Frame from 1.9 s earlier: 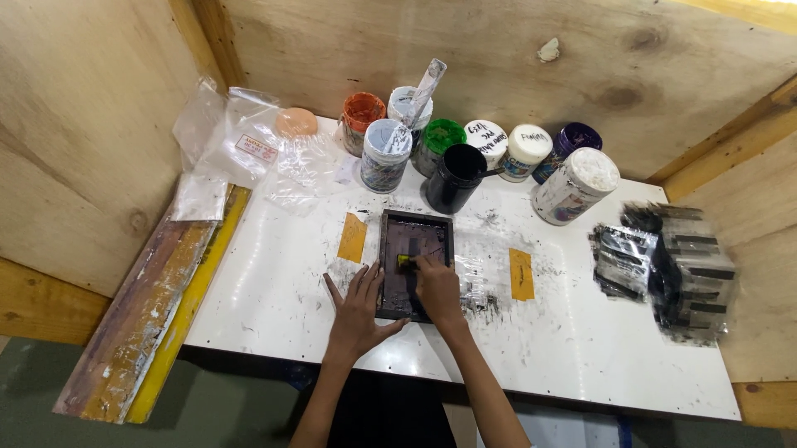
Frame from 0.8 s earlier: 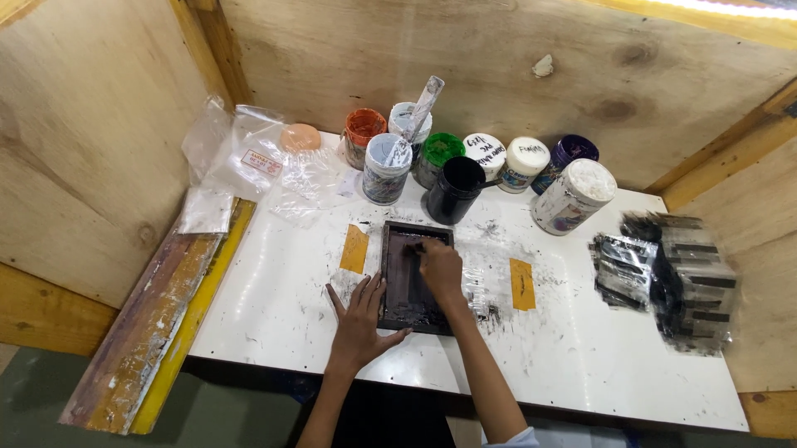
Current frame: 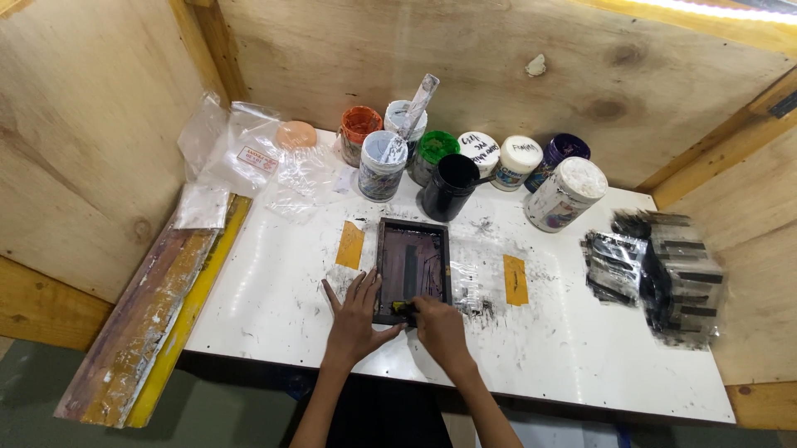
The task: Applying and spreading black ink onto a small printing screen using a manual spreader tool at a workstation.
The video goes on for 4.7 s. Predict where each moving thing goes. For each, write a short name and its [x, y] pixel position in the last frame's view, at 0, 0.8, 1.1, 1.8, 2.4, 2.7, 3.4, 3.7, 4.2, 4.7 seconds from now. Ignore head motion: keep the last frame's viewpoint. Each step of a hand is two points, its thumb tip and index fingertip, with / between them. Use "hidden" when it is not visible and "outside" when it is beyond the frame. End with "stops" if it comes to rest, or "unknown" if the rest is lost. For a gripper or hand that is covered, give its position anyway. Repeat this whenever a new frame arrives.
small black-framed printing screen: [412, 273] [413, 272] [412, 271] [412, 274] [354, 256] [344, 256] [444, 278] stops
small yellow ink spreader: [402, 309] [403, 262] [399, 299] [492, 260] [486, 262] [485, 261] [523, 263] [514, 256] [454, 258] [436, 257]
left hand: [404, 323]/[382, 278] [407, 322]/[381, 275] [404, 323]/[381, 277] [400, 326]/[386, 306] [340, 321]/[324, 314] [330, 325]/[313, 319] [430, 334]/[413, 323] stops
right hand: [420, 313]/[411, 305] [416, 273]/[409, 261] [416, 313]/[407, 298] [497, 270]/[499, 262] [492, 267]/[490, 263] [490, 266]/[489, 259] [522, 274]/[523, 271] [515, 271]/[516, 254] [459, 261]/[463, 255] [445, 259]/[447, 254]

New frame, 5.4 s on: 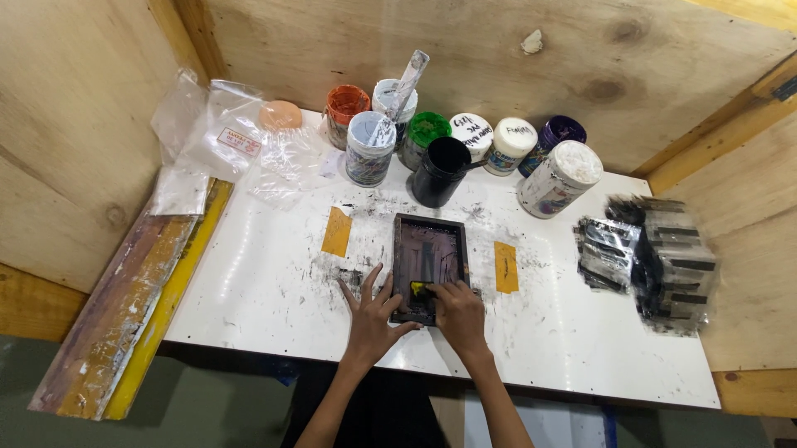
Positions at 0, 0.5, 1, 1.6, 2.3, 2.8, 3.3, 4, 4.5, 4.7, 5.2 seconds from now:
small yellow ink spreader: [421, 290] [434, 261] [430, 258] [428, 292] [437, 256] [424, 253] [419, 282] [432, 265] [423, 252] [420, 268] [415, 293]
right hand: [437, 298]/[429, 289] [448, 268]/[448, 261] [445, 266]/[436, 260] [448, 304]/[435, 294] [450, 262]/[449, 251] [442, 265]/[432, 247] [439, 295]/[426, 280] [443, 270]/[440, 267] [442, 264]/[429, 246] [436, 281]/[426, 263] [436, 306]/[423, 289]

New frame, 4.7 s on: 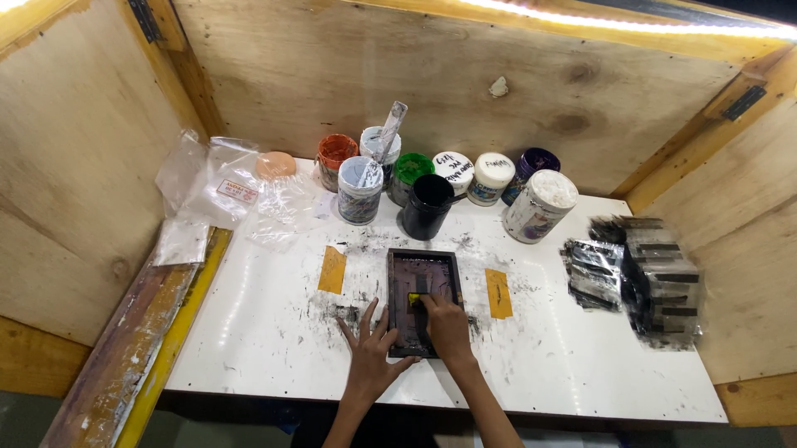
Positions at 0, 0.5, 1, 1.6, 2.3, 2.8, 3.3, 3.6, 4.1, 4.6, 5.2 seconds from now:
small black-framed printing screen: [425, 302] [426, 302] [425, 303] [426, 302] [426, 303] [426, 303] [426, 301] [425, 303] [427, 303] [424, 304] [376, 285]
small yellow ink spreader: [416, 301] [413, 327] [425, 310] [419, 289] [417, 340] [419, 299] [414, 336] [426, 290] [412, 308] [443, 309] [510, 302]
left hand: [421, 357]/[399, 344] [416, 358]/[399, 341] [420, 358]/[402, 336] [420, 357]/[400, 342] [417, 359]/[399, 342] [421, 358]/[399, 344] [418, 359]/[401, 341] [421, 359]/[401, 343] [419, 360]/[400, 341] [417, 356]/[395, 351] [366, 344]/[348, 333]
right hand: [433, 313]/[422, 296] [435, 339]/[420, 322] [443, 315]/[430, 309] [435, 296]/[423, 285] [440, 349]/[424, 335] [440, 307]/[424, 292] [435, 344]/[421, 329] [433, 296]/[434, 284] [431, 318]/[420, 305] [449, 321]/[450, 306] [512, 321]/[506, 300]

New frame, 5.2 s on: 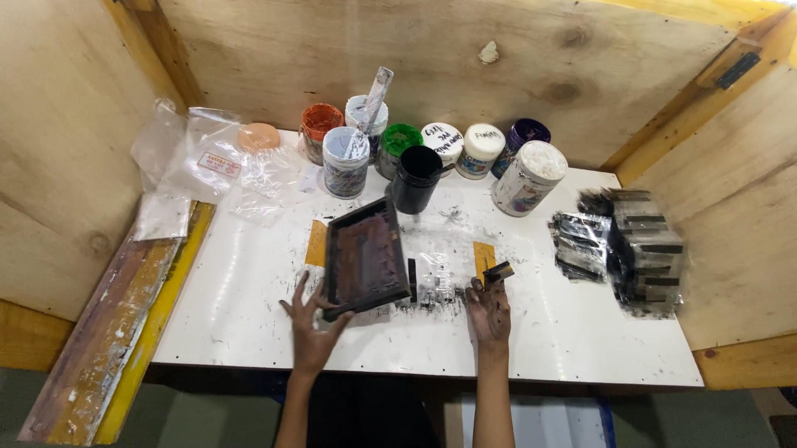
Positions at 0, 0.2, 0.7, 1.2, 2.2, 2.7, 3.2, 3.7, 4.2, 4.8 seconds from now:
small black-framed printing screen: [365, 256] [361, 264] [436, 269] [445, 272] stops
small yellow ink spreader: [498, 273] [503, 274] [539, 286] [479, 260] [445, 298] [455, 265] [462, 232] stops
long black ink stick: [448, 168] [448, 168] [448, 168] [448, 168] [448, 168] [448, 168] [448, 168] [448, 168] [448, 168] [485, 165]
left hand: [355, 314]/[338, 304] [348, 325]/[328, 320] [429, 319]/[414, 312] [434, 322]/[418, 314] [437, 321]/[421, 306] stops
right hand: [499, 291]/[494, 270] [497, 289]/[498, 278] [529, 288]/[529, 284] [477, 267]/[484, 261] [464, 303]/[450, 297] [464, 274]/[467, 268] [465, 237]/[475, 228] [464, 241]/[473, 216] [445, 179]/[462, 149] [518, 165]/[532, 161]

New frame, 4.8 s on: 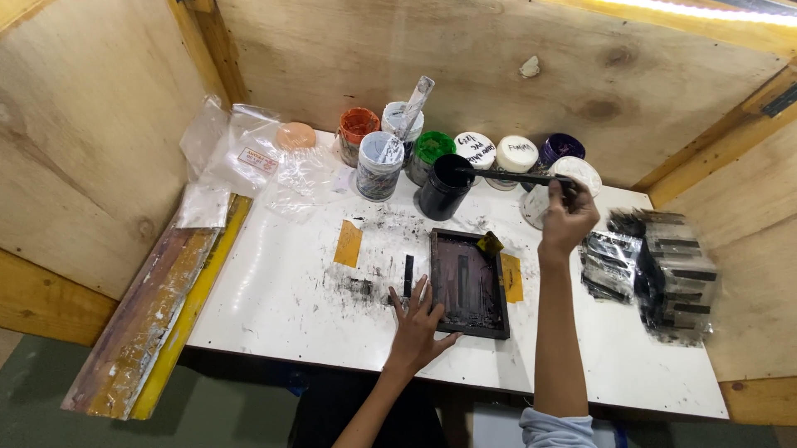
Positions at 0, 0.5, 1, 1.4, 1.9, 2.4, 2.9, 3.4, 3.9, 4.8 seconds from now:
small yellow ink spreader: [489, 245] [489, 245] [489, 245] [489, 245] [489, 245] [489, 245] [489, 245] [489, 245] [478, 245] [460, 281]
long black ink stick: [517, 178] [526, 193] [520, 258] [522, 273] [520, 271] [525, 260] [525, 190] [482, 182] stops
right hand: [551, 181]/[565, 178] [572, 199]/[581, 199] [570, 273]/[577, 279] [564, 283]/[573, 286] [560, 279]/[568, 280] [573, 273]/[579, 278] [573, 200]/[582, 203] [494, 206]/[518, 181] [481, 248]/[488, 239] [474, 284]/[465, 277]

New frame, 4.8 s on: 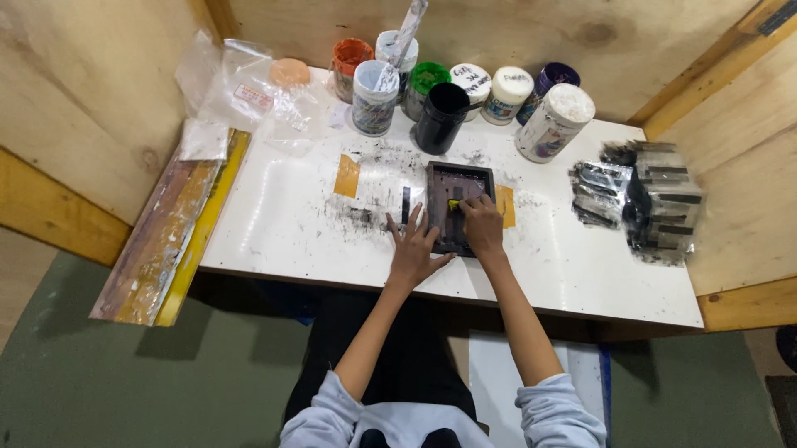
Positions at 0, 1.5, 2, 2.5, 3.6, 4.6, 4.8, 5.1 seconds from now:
small yellow ink spreader: [456, 205] [470, 188] [455, 193] [451, 229] [449, 198] [467, 183] [462, 197] [458, 227]
right hand: [469, 211]/[461, 205] [477, 190]/[480, 183] [467, 201]/[461, 195] [466, 237]/[455, 227] [463, 204]/[453, 198] [479, 195]/[473, 180] [479, 209]/[468, 195] [475, 241]/[464, 225]

